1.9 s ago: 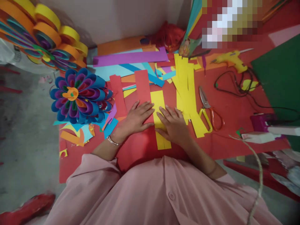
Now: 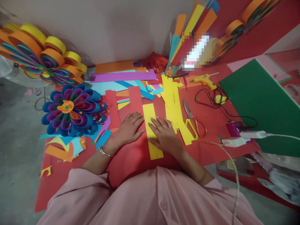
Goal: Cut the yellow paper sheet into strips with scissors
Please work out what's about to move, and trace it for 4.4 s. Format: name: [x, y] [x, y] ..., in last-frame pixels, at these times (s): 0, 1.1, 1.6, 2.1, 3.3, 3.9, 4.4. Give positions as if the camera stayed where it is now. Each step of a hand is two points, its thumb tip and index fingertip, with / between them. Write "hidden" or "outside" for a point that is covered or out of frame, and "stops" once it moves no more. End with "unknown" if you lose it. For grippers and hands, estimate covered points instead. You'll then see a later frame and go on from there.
pink pencil: [176, 128] hidden [172, 111] [170, 115] [163, 113] [160, 114] [159, 115]
right hand: [148, 138]/[148, 124] [171, 119]/[178, 108] [178, 116]/[177, 114] [175, 120]/[175, 119] [150, 103]/[145, 106] [145, 108]/[146, 110] [144, 108]/[146, 110]

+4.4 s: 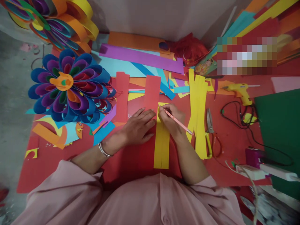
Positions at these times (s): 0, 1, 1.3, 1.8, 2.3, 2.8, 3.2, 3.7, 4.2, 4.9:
pink pencil: [177, 121] [167, 127] [168, 127] [168, 127] [167, 133] [168, 137] [168, 144] [169, 176] [176, 210] [177, 203]
left hand: [153, 133]/[156, 123] [153, 133]/[156, 123] [153, 133]/[155, 123] [153, 133]/[155, 122] [151, 132]/[157, 120] [152, 132]/[157, 120] [152, 133]/[157, 121] [153, 135]/[157, 122] [153, 134]/[156, 121] [152, 142]/[157, 122]
right hand: [161, 107]/[161, 110] [160, 110]/[157, 112] [159, 110]/[158, 112] [160, 110]/[158, 112] [160, 115]/[158, 118] [160, 119]/[158, 122] [160, 125]/[158, 127] [158, 149]/[156, 151] [156, 175]/[155, 178] [157, 170]/[158, 171]

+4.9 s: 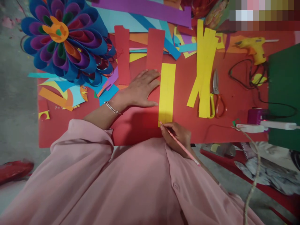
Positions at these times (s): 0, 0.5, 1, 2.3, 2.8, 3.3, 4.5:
yellow paper sheet with pencil lines: [166, 94] [166, 94] [166, 94] [166, 94] [168, 93] [158, 91] [153, 90]
pink pencil: [180, 144] [178, 141] [179, 146] [202, 77] [199, 82] stops
wide red paper strip: [153, 74] [153, 74] [153, 74] [153, 74] [153, 74] [151, 78] [148, 83]
left hand: [156, 105]/[160, 85] [157, 106]/[161, 85] [157, 106]/[160, 85] [157, 92]/[159, 79] [157, 93]/[160, 79] [156, 90]/[158, 76] [154, 84]/[153, 71]
right hand: [162, 126]/[162, 127] [161, 123]/[160, 125] [161, 127]/[162, 131] [189, 90]/[192, 99] [174, 92]/[173, 89] [166, 97]/[164, 96] [163, 62]/[161, 50]

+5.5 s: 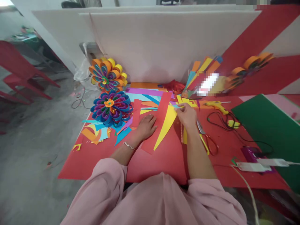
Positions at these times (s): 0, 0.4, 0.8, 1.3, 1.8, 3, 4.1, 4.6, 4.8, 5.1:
yellow paper sheet with pencil lines: [166, 124] [186, 123] [176, 114] [167, 109] [166, 98] [168, 80] [171, 80] stops
scissors with yellow and red handles: [203, 135] [203, 135] [203, 135] [204, 136] [208, 134] [182, 134] [181, 132] stops
left hand: [155, 127]/[156, 119] [160, 119]/[161, 116] [179, 123]/[172, 128] [170, 116]/[169, 121] [172, 112]/[168, 114] [167, 96]/[167, 97] [172, 96]/[170, 99] stops
right hand: [174, 109]/[176, 107] [207, 101]/[206, 99] [207, 126]/[205, 121] [207, 144]/[208, 135] [205, 142]/[215, 131] [177, 136]/[172, 128] [176, 134]/[171, 124] stops

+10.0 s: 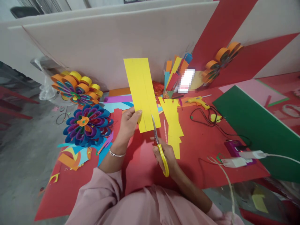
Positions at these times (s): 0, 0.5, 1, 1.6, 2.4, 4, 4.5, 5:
yellow paper sheet with pencil lines: [143, 96] [142, 95] [142, 97] [147, 96] [149, 97] [149, 101] [146, 105] [146, 105]
scissors with yellow and red handles: [158, 144] [159, 143] [160, 144] [163, 144] stops
left hand: [141, 111]/[143, 110] [142, 110]/[143, 108] [144, 112]/[144, 107] [151, 116]/[149, 113] [153, 118]/[150, 114] [153, 117]/[150, 114] [148, 112]/[147, 111] [149, 112]/[147, 113]
right hand: [151, 146]/[149, 141] [151, 146]/[151, 140] [154, 145]/[159, 128] [157, 146]/[158, 129] [155, 144]/[158, 146] [157, 144]/[167, 127] unknown

